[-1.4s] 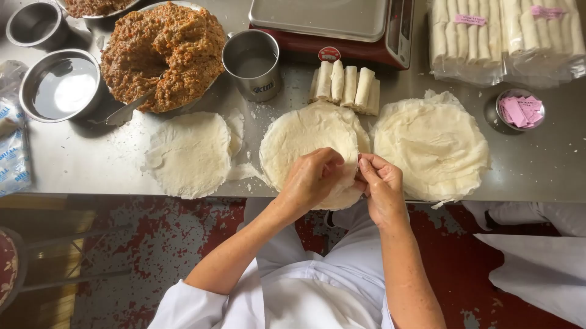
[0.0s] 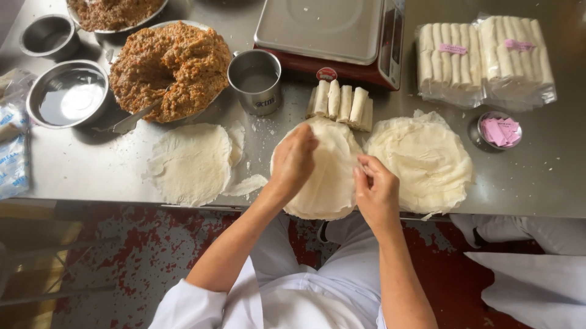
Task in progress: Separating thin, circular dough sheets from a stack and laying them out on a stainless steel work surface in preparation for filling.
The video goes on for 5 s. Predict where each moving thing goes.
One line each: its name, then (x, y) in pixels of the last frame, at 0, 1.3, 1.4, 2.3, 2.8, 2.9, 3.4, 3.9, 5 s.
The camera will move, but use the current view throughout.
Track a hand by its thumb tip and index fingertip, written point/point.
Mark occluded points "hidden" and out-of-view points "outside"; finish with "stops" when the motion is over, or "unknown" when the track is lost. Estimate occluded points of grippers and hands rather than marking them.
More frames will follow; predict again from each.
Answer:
thin round dough sheet: (328, 174) (542, 224) (565, 241) (431, 159) stops
thin round dough sheet: hidden (307, 115) (375, 123) (343, 168) (327, 158) (332, 162) (340, 166) (346, 175) (370, 171)
left hand: (311, 138)/(312, 144) (321, 108)/(313, 126) (387, 103)/(391, 105) (351, 137)/(365, 121) (346, 156)/(345, 159) (345, 164)/(347, 164) (349, 153)/(343, 154) (342, 159)/(342, 145) (372, 149)/(365, 146)
right hand: (355, 169)/(353, 160) outside outside (366, 166)/(378, 158) (349, 177)/(355, 171) (359, 162)/(354, 167) (345, 150)/(344, 160) (364, 154)/(360, 157) (397, 150)/(397, 159)

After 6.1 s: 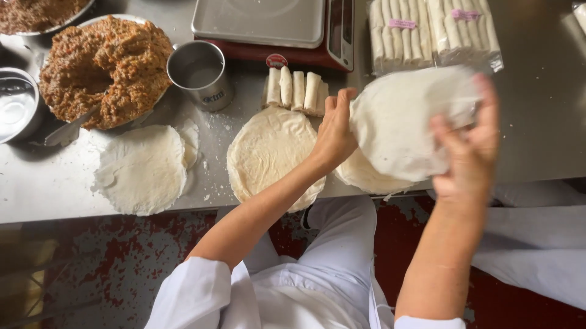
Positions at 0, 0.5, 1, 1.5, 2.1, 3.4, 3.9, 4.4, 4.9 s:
thin round dough sheet: (410, 123) (367, 148) (367, 148) (367, 148) (367, 148) (367, 148) (367, 148) hidden hidden
thin round dough sheet: (273, 154) (274, 155) (273, 160) (280, 165) (282, 171) (267, 179) (281, 167) (401, 173) (347, 144)
thin round dough sheet: hidden hidden hidden hidden hidden hidden hidden (218, 101) (298, 172)
left hand: (341, 134)/(355, 96) (296, 197)/(294, 198) (286, 173)/(291, 172) (280, 148)/(275, 152) (290, 151)/(294, 145) (291, 156)/(280, 121) (273, 126)/(267, 113) (218, 78)/(221, 88) (297, 155)/(298, 144)
right hand: (432, 119)/(479, 78) (324, 171)/(326, 175) (300, 175)/(300, 187) (321, 167)/(320, 177) (320, 164)/(320, 171) (273, 152)/(288, 150) (318, 135)/(327, 145) (436, 143)/(439, 159) (295, 184)/(303, 156)

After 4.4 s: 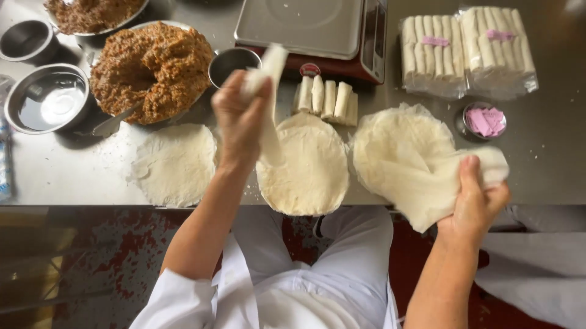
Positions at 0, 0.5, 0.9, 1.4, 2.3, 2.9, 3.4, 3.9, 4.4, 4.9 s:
thin round dough sheet: (438, 183) (400, 146) (400, 146) (400, 146) (400, 146) (400, 146) hidden hidden hidden hidden
thin round dough sheet: (266, 101) (336, 174) (303, 158) (301, 157) (306, 162) (294, 147) (385, 110) (386, 125) (349, 78) (406, 155)
thin round dough sheet: hidden hidden hidden hidden hidden (379, 178) (440, 135) (419, 159) (412, 153) hidden
left hand: (269, 79)/(269, 88) (335, 158)/(337, 147) (250, 164)/(270, 154) (309, 171)/(312, 166) (312, 142)/(311, 142) (260, 114)/(263, 113) (394, 66)/(392, 69) (373, 97)/(375, 100) (341, 30)/(333, 40) (424, 210)/(416, 198)
right hand: (473, 156)/(475, 173) (332, 185)/(342, 158) (358, 161)/(346, 154) (339, 171)/(339, 167) (348, 150)/(345, 157) (409, 145)/(404, 153) (474, 101)/(472, 103) (399, 152)/(397, 147) (383, 155)/(384, 156) (476, 162)/(503, 154)

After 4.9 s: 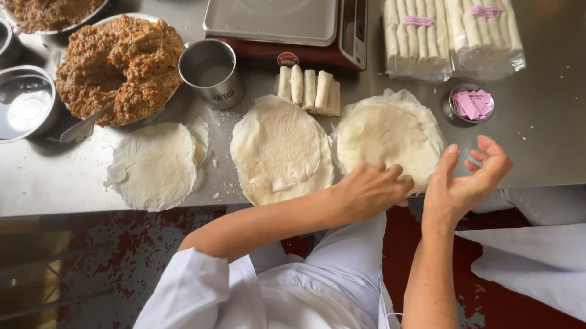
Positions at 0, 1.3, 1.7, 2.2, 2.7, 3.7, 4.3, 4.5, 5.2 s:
thin round dough sheet: (279, 146) (270, 160) (274, 152) (281, 152) (283, 155) (293, 163) (292, 168) (297, 160) (288, 162)
left hand: (407, 199)/(398, 187) (256, 145)/(267, 117) (309, 171)/(303, 161) (310, 157)/(295, 143) (304, 152)/(299, 142) (274, 131)/(276, 132) (279, 132)/(271, 139) (280, 134)/(282, 136) (283, 132)/(279, 140)
right hand: (457, 148)/(483, 139) (312, 157)/(315, 147) (309, 159)/(307, 157) (301, 146)/(302, 150) (309, 150)/(309, 158) (324, 150)/(324, 158) (320, 148)/(321, 161) (322, 138)/(319, 153) (301, 162)/(314, 141)

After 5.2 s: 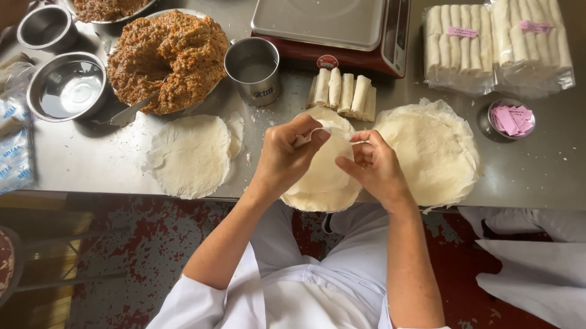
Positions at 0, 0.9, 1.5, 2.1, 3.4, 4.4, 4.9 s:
thin round dough sheet: (325, 163) (348, 139) (350, 146) (348, 153) (435, 134) hidden hidden
thin round dough sheet: hidden hidden hidden hidden (351, 106) (457, 150) (521, 197)
left hand: (325, 132)/(321, 140) (323, 115)/(319, 115) (350, 128)/(352, 123) (340, 112)/(329, 111) (341, 79)/(350, 69) (452, 143)/(451, 142) (426, 98)/(418, 107)
right hand: (337, 163)/(351, 144) (364, 170)/(372, 152) (342, 149)/(355, 136) (366, 131)/(367, 139) (475, 131)/(477, 149) (467, 159)/(467, 141) (580, 165)/(560, 163)

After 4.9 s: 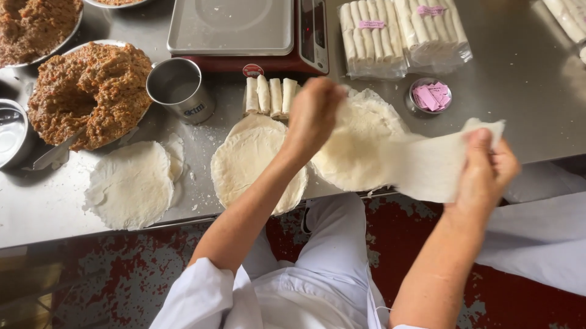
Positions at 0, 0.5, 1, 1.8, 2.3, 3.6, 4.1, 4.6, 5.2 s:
thin round dough sheet: (438, 166) (448, 101) (350, 143) (350, 143) (350, 143) (350, 143) (350, 143) (350, 143) hidden
thin round dough sheet: (255, 166) (255, 166) (255, 166) (239, 169) (237, 168) (209, 150) (211, 174) (222, 187) (155, 102)
left hand: (342, 90)/(338, 100) (350, 120)/(372, 94) (301, 148)/(300, 140) (276, 194)/(274, 187) (264, 174)/(262, 178) (173, 158)/(176, 151) (228, 186)/(204, 129) (217, 151)/(222, 162) (149, 135)/(150, 114)
right hand: (481, 128)/(469, 129) (481, 75)/(475, 54) (403, 130)/(417, 111) (290, 178)/(302, 176) (290, 174)/(290, 177) (288, 129)/(286, 145) (243, 139)/(249, 156) (256, 139)/(270, 155) (338, 97)/(360, 136)

